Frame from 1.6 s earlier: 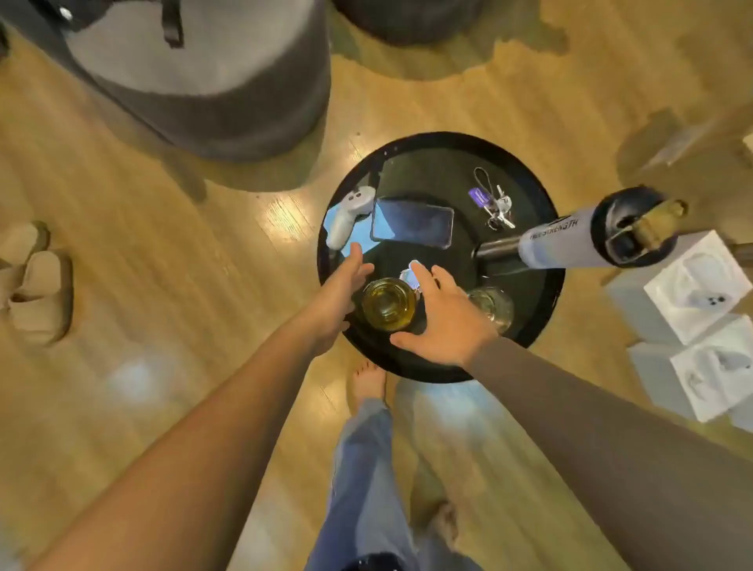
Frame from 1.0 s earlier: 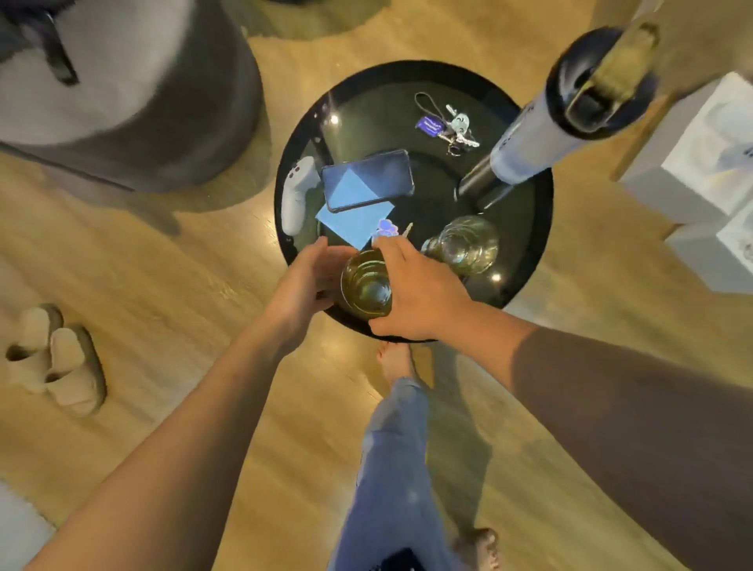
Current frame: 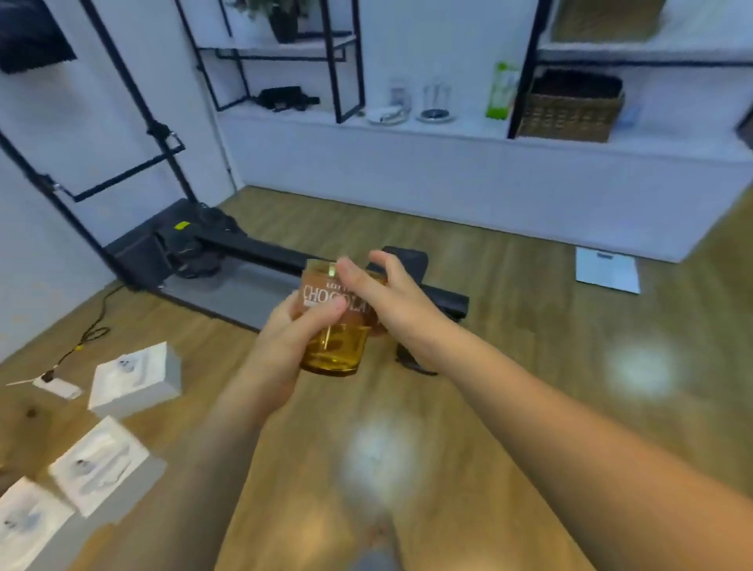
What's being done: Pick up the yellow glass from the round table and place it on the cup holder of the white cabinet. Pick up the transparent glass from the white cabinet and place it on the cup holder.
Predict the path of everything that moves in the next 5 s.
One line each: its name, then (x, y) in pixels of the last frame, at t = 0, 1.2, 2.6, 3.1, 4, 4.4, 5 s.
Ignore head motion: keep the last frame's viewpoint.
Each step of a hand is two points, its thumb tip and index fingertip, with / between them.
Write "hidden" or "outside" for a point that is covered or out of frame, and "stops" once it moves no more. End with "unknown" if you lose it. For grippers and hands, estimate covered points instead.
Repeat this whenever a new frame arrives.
yellow glass with brown label: (337, 318) (599, 88) (434, 72) (431, 92) stops
left hand: (342, 298)/(345, 287) (610, 93)/(588, 91) (432, 67)/(429, 63) (428, 85)/(429, 86) (469, 52)/(471, 47) (519, 34)/(521, 32) (610, 22)/(614, 25)
right hand: (333, 261)/(359, 246) (607, 71)/(594, 82) (429, 74)/(434, 66) (426, 93)/(433, 91) (464, 59)/(470, 54) (518, 38)/(522, 33) (613, 36)/(625, 29)

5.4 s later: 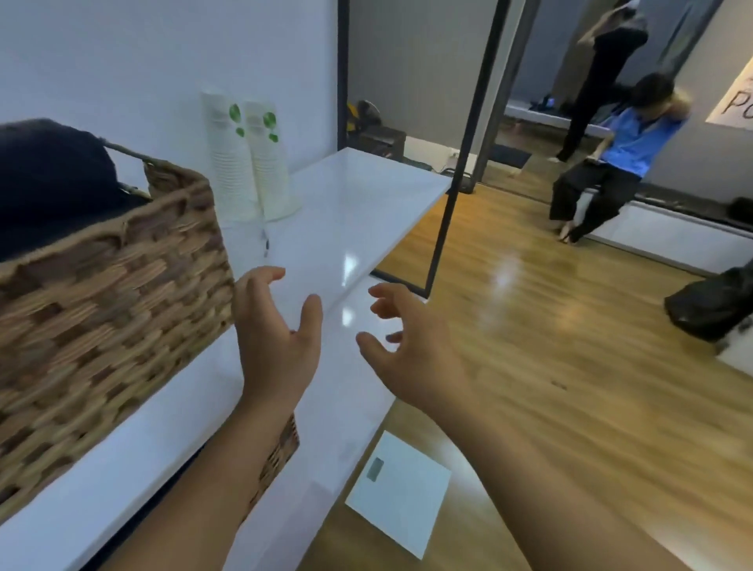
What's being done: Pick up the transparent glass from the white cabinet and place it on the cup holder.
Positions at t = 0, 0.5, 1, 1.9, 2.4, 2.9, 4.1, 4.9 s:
left hand: (315, 294)/(286, 270) (275, 232)/(205, 223) (280, 233)/(216, 213) unknown
right hand: (356, 332)/(369, 287) (254, 247)/(250, 217) (256, 231)/(249, 211) unknown

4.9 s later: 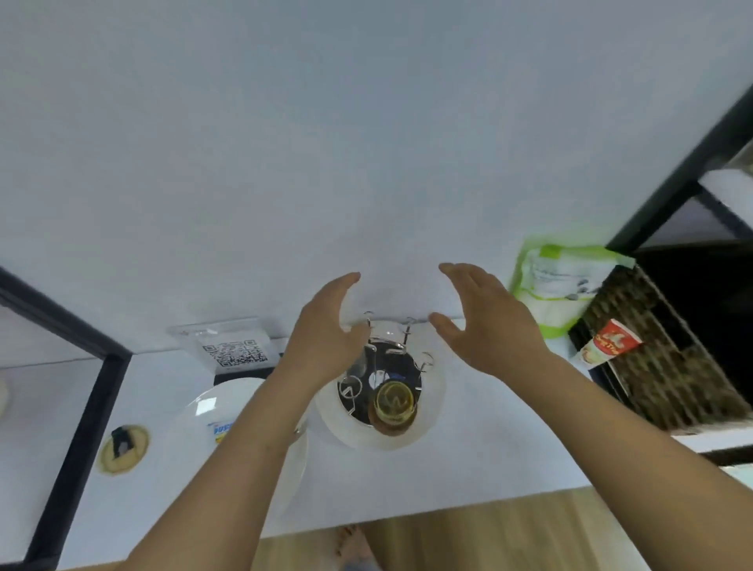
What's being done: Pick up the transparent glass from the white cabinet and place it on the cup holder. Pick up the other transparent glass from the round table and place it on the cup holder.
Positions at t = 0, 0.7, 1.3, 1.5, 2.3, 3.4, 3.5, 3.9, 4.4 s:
left hand: (361, 323)/(359, 273) outside unknown
right hand: (433, 312)/(442, 261) outside unknown

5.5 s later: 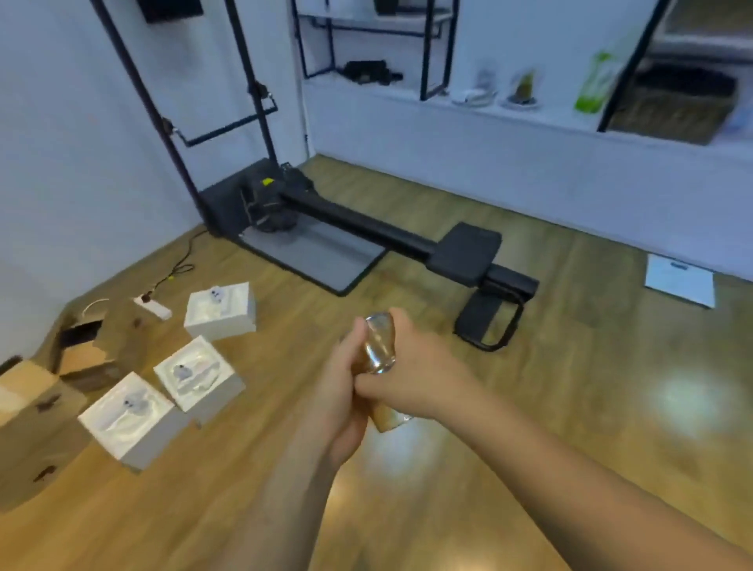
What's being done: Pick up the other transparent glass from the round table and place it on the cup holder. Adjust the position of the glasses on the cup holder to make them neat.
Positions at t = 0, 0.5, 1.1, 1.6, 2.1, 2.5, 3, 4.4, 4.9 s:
clear ridged glass with a faint tint: (384, 371) (695, 260) outside outside (718, 78) (638, 51) (574, 42) (540, 72) (543, 62)
left hand: (374, 320)/(401, 329) (676, 232)/(691, 242) outside outside (736, 66)/(714, 75) (651, 48)/(633, 47) (580, 45)/(570, 36) (518, 49)/(516, 48) (524, 31)/(525, 33)
right hand: (351, 382)/(373, 332) (703, 219)/(697, 236) outside outside (721, 57)/(713, 67) (638, 39)/(631, 46) (571, 41)/(568, 39) (539, 79)/(545, 73) (553, 40)/(557, 45)

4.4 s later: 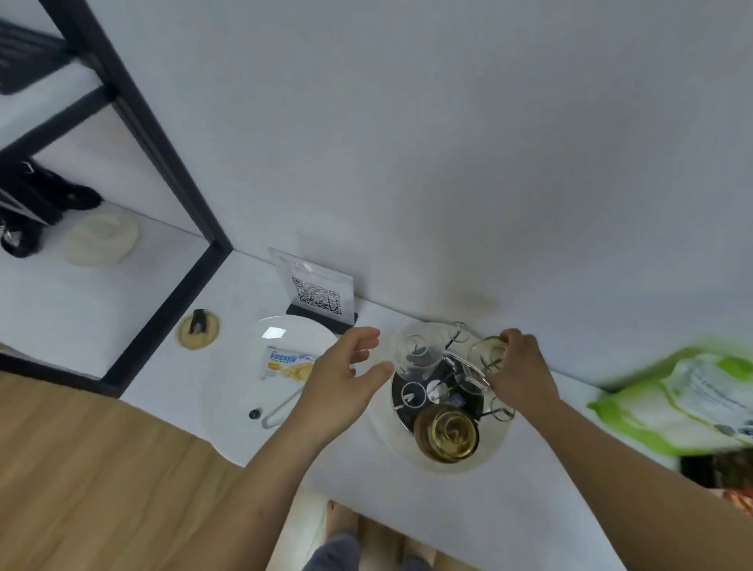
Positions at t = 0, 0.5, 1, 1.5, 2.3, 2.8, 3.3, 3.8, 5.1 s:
yellow glass with brown label: (447, 433) (447, 433) (447, 433) (447, 433) (447, 431) (424, 419) (411, 390) (415, 393) (415, 397)
clear glass with panda print: (418, 353) (418, 353) (418, 353) (418, 353) (418, 353) (418, 353) (418, 353) (418, 353) (450, 338)
clear ridged glass with a faint tint: (485, 363) (496, 371) (496, 371) (496, 371) (496, 371) (505, 390) (493, 411) stops
left hand: (389, 361)/(381, 331) (409, 292)/(413, 300) outside/(488, 176) outside/(547, 145) (452, 435)/(446, 417) (431, 461)/(421, 386) (429, 423)/(415, 368) (430, 425)/(416, 363) (422, 416)/(414, 372)
right hand: (480, 375)/(500, 342) (541, 304)/(553, 305) outside outside (490, 426)/(495, 413) (476, 430)/(483, 413) (495, 422)/(516, 379) (487, 423)/(509, 383) (492, 372)/(459, 327)

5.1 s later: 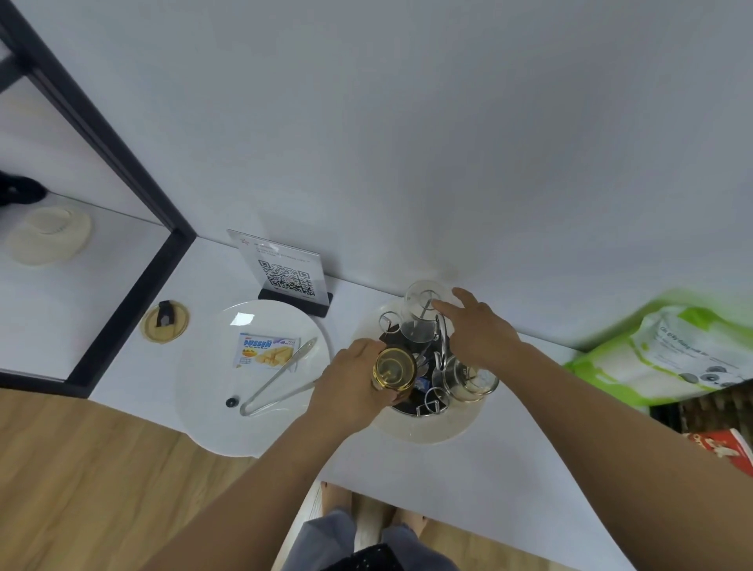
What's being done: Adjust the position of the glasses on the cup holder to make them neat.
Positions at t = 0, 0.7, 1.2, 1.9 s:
right hand: (466, 340)/(433, 298) (466, 340)/(444, 300) (464, 386)/(475, 354) (466, 397)/(484, 355)

